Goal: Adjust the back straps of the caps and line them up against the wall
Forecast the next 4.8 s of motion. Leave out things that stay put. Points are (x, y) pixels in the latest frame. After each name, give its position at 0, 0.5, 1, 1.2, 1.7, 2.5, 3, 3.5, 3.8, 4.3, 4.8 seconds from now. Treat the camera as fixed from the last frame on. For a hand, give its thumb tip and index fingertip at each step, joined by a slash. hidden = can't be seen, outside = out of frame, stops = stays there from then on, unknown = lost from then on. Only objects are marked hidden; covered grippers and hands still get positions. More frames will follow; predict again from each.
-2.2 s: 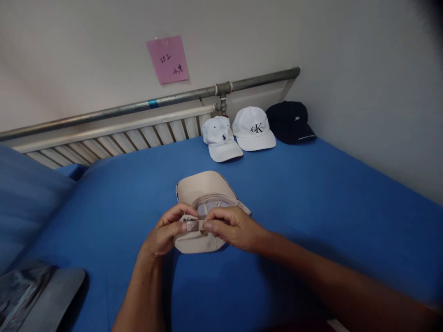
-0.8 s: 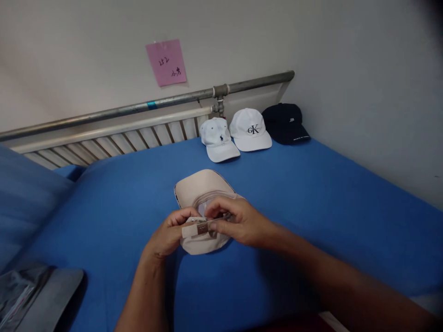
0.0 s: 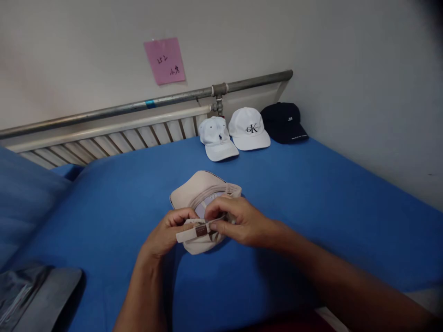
left hand: (199, 220)/(197, 228) (199, 220)/(195, 229) (181, 209)/(197, 214) (193, 241)/(199, 227) (198, 234)/(199, 234) (193, 225)/(189, 226) (196, 225)/(197, 221) (199, 224)/(194, 231) (200, 226)/(195, 232) (198, 226)/(192, 230) (191, 226)/(192, 218)
right hand: (213, 224)/(209, 223) (213, 225)/(212, 225) (214, 221)/(213, 222) (213, 223)/(211, 224) (204, 236)/(203, 233) (205, 221)/(205, 221) (207, 219)/(206, 216) (205, 220)/(215, 228) (205, 219)/(217, 228) (204, 220)/(218, 229) (209, 214)/(217, 221)

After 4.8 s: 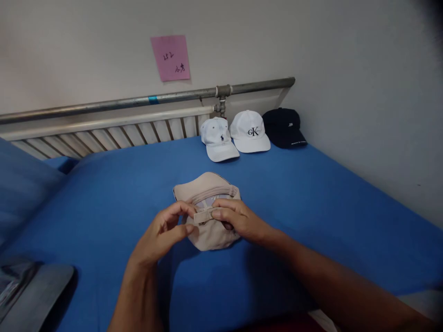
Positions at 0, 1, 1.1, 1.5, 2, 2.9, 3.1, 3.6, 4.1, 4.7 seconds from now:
left hand: (194, 224)/(195, 216) (197, 228)/(191, 222) (199, 227)/(192, 221) (202, 224)/(194, 220) (198, 221)/(191, 215) (201, 218)/(189, 213) (202, 218)/(192, 213) (202, 215)/(193, 213) (199, 215)/(190, 212) (197, 217)/(188, 215)
right hand: (212, 212)/(220, 221) (208, 222)/(197, 221) (208, 222)/(196, 222) (207, 224)/(201, 223) (210, 224)/(209, 226) (213, 220)/(216, 225) (213, 220)/(214, 226) (209, 218)/(209, 223) (207, 222)/(207, 214) (207, 222)/(205, 216)

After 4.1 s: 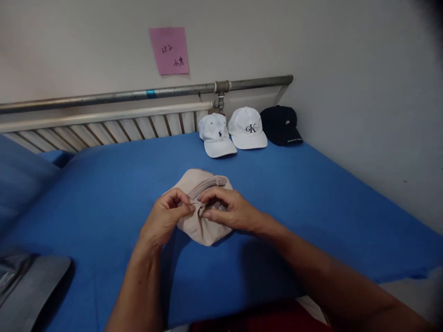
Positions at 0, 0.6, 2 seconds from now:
left hand: (196, 207)/(187, 204) (194, 208)/(185, 207) (190, 209)/(192, 212)
right hand: (203, 213)/(203, 206) (204, 214)/(202, 208) (217, 204)/(209, 192)

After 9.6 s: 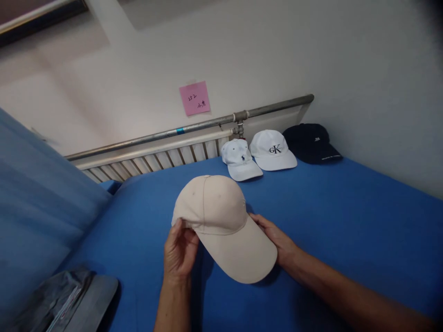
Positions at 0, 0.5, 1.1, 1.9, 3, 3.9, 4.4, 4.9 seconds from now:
beige baseball cap: (221, 225) (221, 227) (219, 231) (218, 240) (215, 198) (210, 167) stops
left hand: (182, 217)/(181, 211) (180, 216)/(178, 205) (175, 216)/(173, 202) (162, 217)/(169, 211) (208, 218)/(202, 203) (204, 176)/(203, 168) (207, 179)/(197, 174) (216, 184)/(201, 176)
right hand: (246, 215)/(246, 219) (244, 217)/(245, 222) (244, 219)/(246, 222) (245, 221)/(245, 224) (246, 195)/(240, 198) (243, 196)/(238, 201) (241, 201)/(238, 203) (238, 203)/(235, 205)

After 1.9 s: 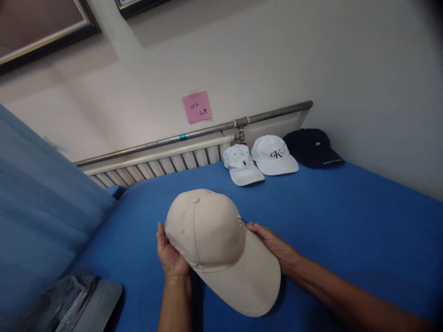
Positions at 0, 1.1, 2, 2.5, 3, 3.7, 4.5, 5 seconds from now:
beige baseball cap: (218, 246) (216, 204) (211, 172) stops
left hand: (163, 223)/(170, 217) (208, 224)/(203, 208) (205, 181)/(205, 174) (208, 184)/(199, 180) (217, 189)/(202, 181) (218, 186)/(204, 180) (210, 196)/(203, 190) (148, 272)/(138, 252)
right hand: (244, 227)/(245, 230) (246, 200)/(240, 204) (243, 202)/(239, 207) (241, 206)/(238, 209) (238, 208)/(235, 211) (233, 215)/(231, 216) (229, 215)/(228, 217) (233, 223)/(234, 223)

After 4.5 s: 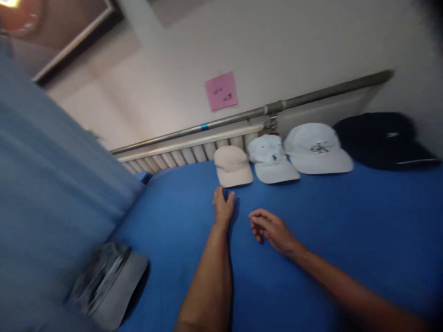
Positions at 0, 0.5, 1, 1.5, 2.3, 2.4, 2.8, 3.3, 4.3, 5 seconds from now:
gray denim baseball cap: (109, 282) (109, 282) (134, 255) (243, 266) (276, 237) (277, 234) (268, 236) (265, 231) (262, 233) (262, 234)
left hand: (230, 193)/(223, 185) (167, 258)/(158, 239) (123, 259)/(127, 246) (207, 225)/(206, 218) (284, 289)/(289, 274) (277, 274)/(281, 272) (244, 252)/(246, 255) (271, 274)/(271, 269) (255, 244)/(258, 242) (258, 250)/(256, 243)
right hand: (250, 217)/(249, 218) (255, 228)/(255, 226) (261, 232)/(260, 232) (325, 209)/(295, 207) (305, 214)/(300, 207) (309, 214)/(304, 206) (301, 215)/(295, 210) (289, 271)/(287, 269) (276, 242)/(277, 246) (271, 245)/(267, 243)

